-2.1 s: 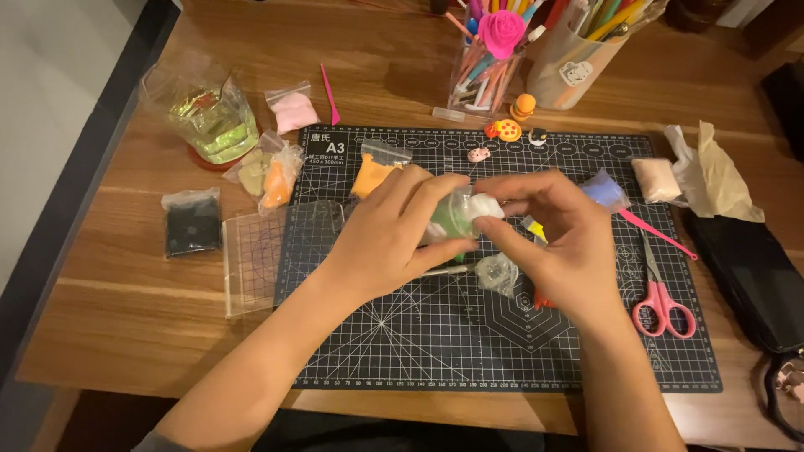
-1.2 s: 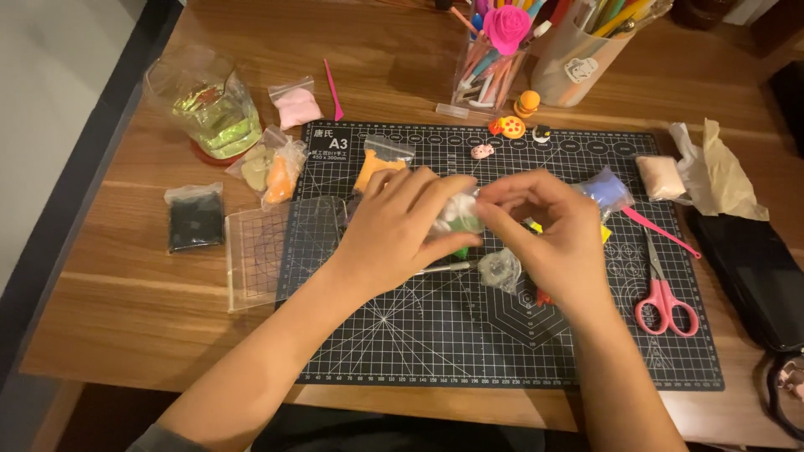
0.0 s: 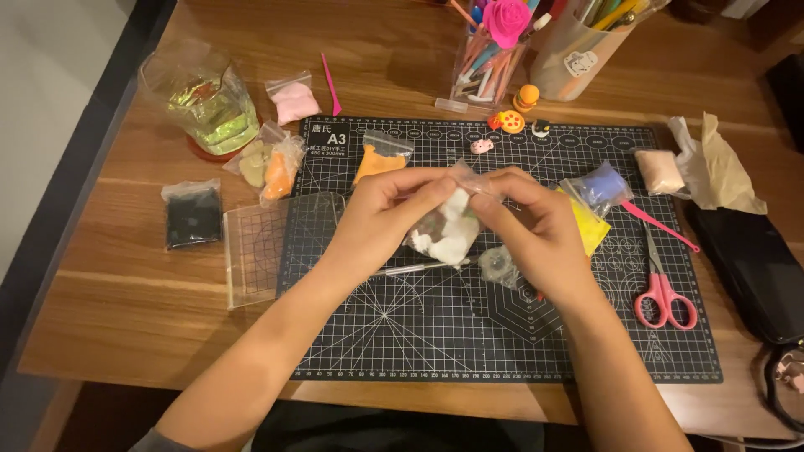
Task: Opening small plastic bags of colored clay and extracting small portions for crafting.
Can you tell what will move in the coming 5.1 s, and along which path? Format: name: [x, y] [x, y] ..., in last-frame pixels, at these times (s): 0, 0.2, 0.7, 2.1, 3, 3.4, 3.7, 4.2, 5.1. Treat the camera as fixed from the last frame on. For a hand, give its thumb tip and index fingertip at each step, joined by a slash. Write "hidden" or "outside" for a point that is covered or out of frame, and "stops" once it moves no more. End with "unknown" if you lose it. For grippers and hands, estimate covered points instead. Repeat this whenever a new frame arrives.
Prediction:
small plastic bag of white clay: [447, 222] [435, 230] [437, 217] [463, 209] [447, 210] [449, 214] [448, 215] [449, 211] [458, 219]
left hand: [454, 182]/[466, 167] [453, 193]/[462, 178] [442, 179]/[455, 168] [468, 240]/[468, 199] [447, 190]/[451, 175] [448, 185]/[452, 185] stops
right hand: [474, 199]/[463, 197] [460, 215]/[458, 215] [471, 208]/[469, 200] [496, 184]/[497, 191] [461, 197]/[463, 195] [471, 185]/[468, 189] [468, 190]/[464, 195] [470, 191]/[467, 192] [488, 181]/[485, 185]

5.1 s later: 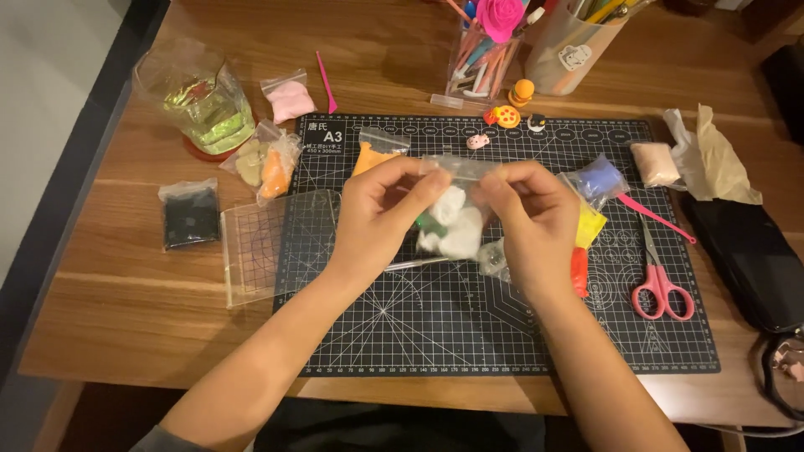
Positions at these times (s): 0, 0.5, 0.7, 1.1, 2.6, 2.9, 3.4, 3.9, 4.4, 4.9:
small plastic bag of white clay: [454, 213] [453, 214] [443, 203] [451, 213] [453, 192] [451, 186] [459, 201] [463, 195] [451, 213] [467, 177]
left hand: [445, 180]/[448, 178] [447, 183]/[454, 187] [429, 169]/[440, 168] [446, 181]/[453, 178] [453, 191]/[455, 169] [452, 191]/[456, 171] [463, 205]/[468, 173] [445, 196]/[443, 216] [442, 184]/[449, 194] [451, 189]/[458, 200]
right hand: [483, 175]/[480, 179] [462, 187]/[468, 180] [470, 182]/[473, 172] [475, 182]/[475, 180] [504, 176]/[494, 168] [504, 176]/[489, 166] [491, 184]/[486, 191] [459, 200]/[463, 188] [471, 198]/[456, 222] [503, 176]/[479, 181]

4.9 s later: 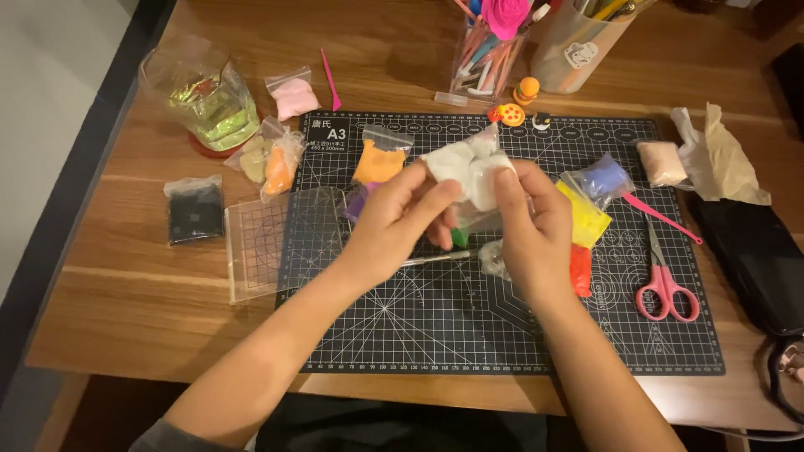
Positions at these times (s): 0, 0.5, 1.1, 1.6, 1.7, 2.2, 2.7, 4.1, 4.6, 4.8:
small plastic bag of white clay: [470, 176] [462, 213] [466, 225] [479, 238] [461, 216] [448, 185] [472, 256] [452, 215] [452, 223] [453, 223]
left hand: [454, 187]/[461, 199] [454, 197]/[457, 211] [471, 211]/[464, 218] [482, 233]/[491, 245] [463, 210]/[457, 215] [466, 224]/[429, 211] [459, 236]/[449, 264] [436, 184]/[446, 185] [434, 191]/[441, 192] [432, 186]/[437, 198]
right hand: [507, 175]/[483, 179] [481, 190]/[472, 207] [498, 185]/[482, 204] [463, 210]/[444, 201] [490, 181]/[470, 158] [462, 207]/[475, 210] [465, 231]/[485, 268] [463, 201]/[452, 194] [473, 202]/[449, 199] [478, 194]/[453, 195]

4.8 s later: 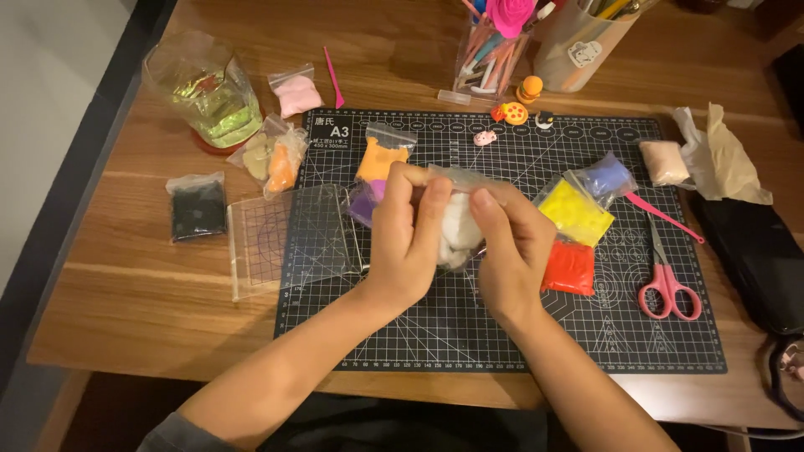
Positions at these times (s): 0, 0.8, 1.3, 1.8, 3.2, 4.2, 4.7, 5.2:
small plastic bag of white clay: [459, 218] [448, 216] [453, 221] [460, 220] [473, 191] [504, 167] [481, 190] [473, 188]
left hand: [438, 181]/[443, 194] [457, 183]/[456, 179] [449, 182]/[454, 198] [461, 190]/[466, 187] [451, 188]/[456, 183] [468, 197]/[474, 198] [459, 187]/[463, 177] [461, 190]/[461, 183]
right hand: [483, 190]/[458, 191] [484, 180]/[474, 182] [475, 189]/[472, 189] [473, 191]/[478, 185] [478, 188]/[479, 186] [469, 185]/[472, 183] [427, 209]/[454, 202] [473, 175]/[478, 183]

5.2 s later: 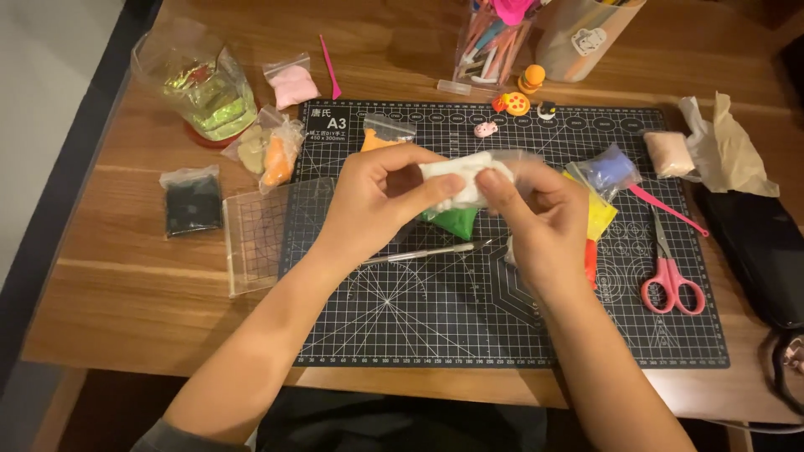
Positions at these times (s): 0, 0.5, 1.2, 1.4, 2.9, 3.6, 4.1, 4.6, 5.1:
small plastic bag of white clay: [472, 181] [461, 210] [464, 169] [474, 191] [435, 163] [435, 166] [451, 179] [463, 188] [475, 206]
left hand: [460, 184]/[460, 176] [455, 172]/[462, 180] [447, 168]/[456, 147] [466, 196]/[471, 168] [455, 167]/[444, 136] [449, 175]/[422, 149] [450, 174]/[444, 164] [449, 175]/[458, 169] [463, 184]/[467, 179]
right hand: [472, 167]/[477, 176] [465, 186]/[463, 171] [495, 170]/[477, 177] [473, 171]/[470, 179] [475, 184]/[460, 199] [457, 185]/[481, 175] [467, 189]/[479, 171] [477, 186]/[477, 175] [479, 185]/[482, 175]

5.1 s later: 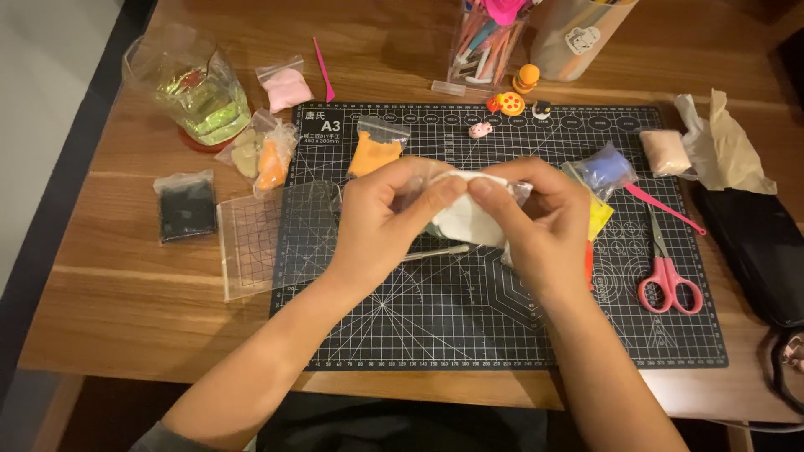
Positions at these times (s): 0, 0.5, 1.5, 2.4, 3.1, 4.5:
small plastic bag of white clay: [469, 208] [481, 178] [434, 193] [453, 219] [455, 167] [427, 152]
small plastic bag of red clay: [588, 264] [588, 264] [588, 264] [588, 264] [588, 264] [650, 239]
left hand: [456, 186]/[461, 181] [473, 203]/[463, 169] [439, 174]/[447, 176] [457, 199]/[466, 200] [426, 154]/[415, 121] [444, 173]/[458, 161]
right hand: [473, 187]/[476, 177] [499, 166]/[489, 164] [479, 187]/[467, 184] [484, 184]/[481, 193] [466, 178]/[453, 166] [589, 249]/[690, 219]

